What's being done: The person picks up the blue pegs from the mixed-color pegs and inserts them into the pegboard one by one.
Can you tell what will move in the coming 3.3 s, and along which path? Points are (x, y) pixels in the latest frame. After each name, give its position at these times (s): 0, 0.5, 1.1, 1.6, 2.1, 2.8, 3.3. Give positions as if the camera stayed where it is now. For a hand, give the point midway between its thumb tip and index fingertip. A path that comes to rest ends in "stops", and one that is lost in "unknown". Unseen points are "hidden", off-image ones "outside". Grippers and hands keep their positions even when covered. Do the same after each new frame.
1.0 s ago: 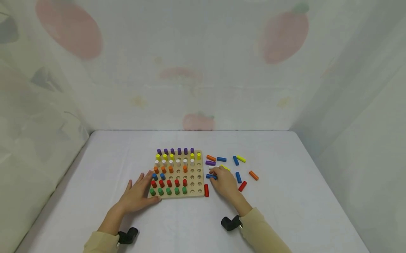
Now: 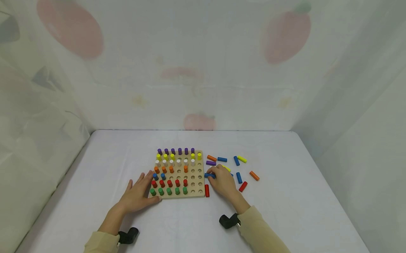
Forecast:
blue peg: (209, 175) (208, 172) (203, 167) (198, 165) (194, 164) (186, 163) (180, 165)
right hand: (203, 176) (202, 173) (197, 168) (192, 166) (188, 164) (180, 165) (173, 166)

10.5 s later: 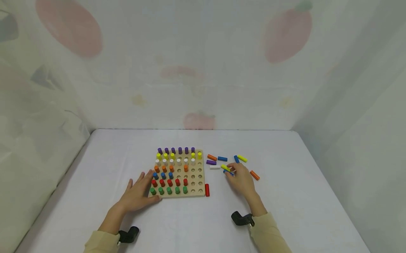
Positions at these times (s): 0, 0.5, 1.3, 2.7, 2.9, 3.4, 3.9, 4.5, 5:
blue peg: (228, 174) (228, 173) (227, 173) (220, 166) (217, 165) (210, 164) (205, 166) (197, 168) (190, 168)
right hand: (222, 171) (223, 173) (223, 174) (214, 167) (212, 166) (204, 164) (198, 167) (190, 170) (183, 169)

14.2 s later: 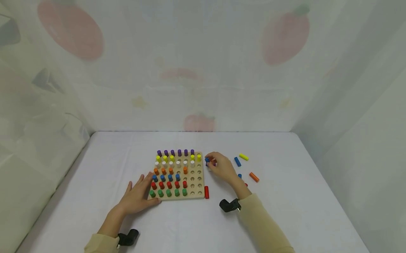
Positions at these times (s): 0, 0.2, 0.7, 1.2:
blue peg: (208, 160) (206, 162) (200, 166) hidden
right hand: (202, 161) (199, 163) (193, 167) unknown

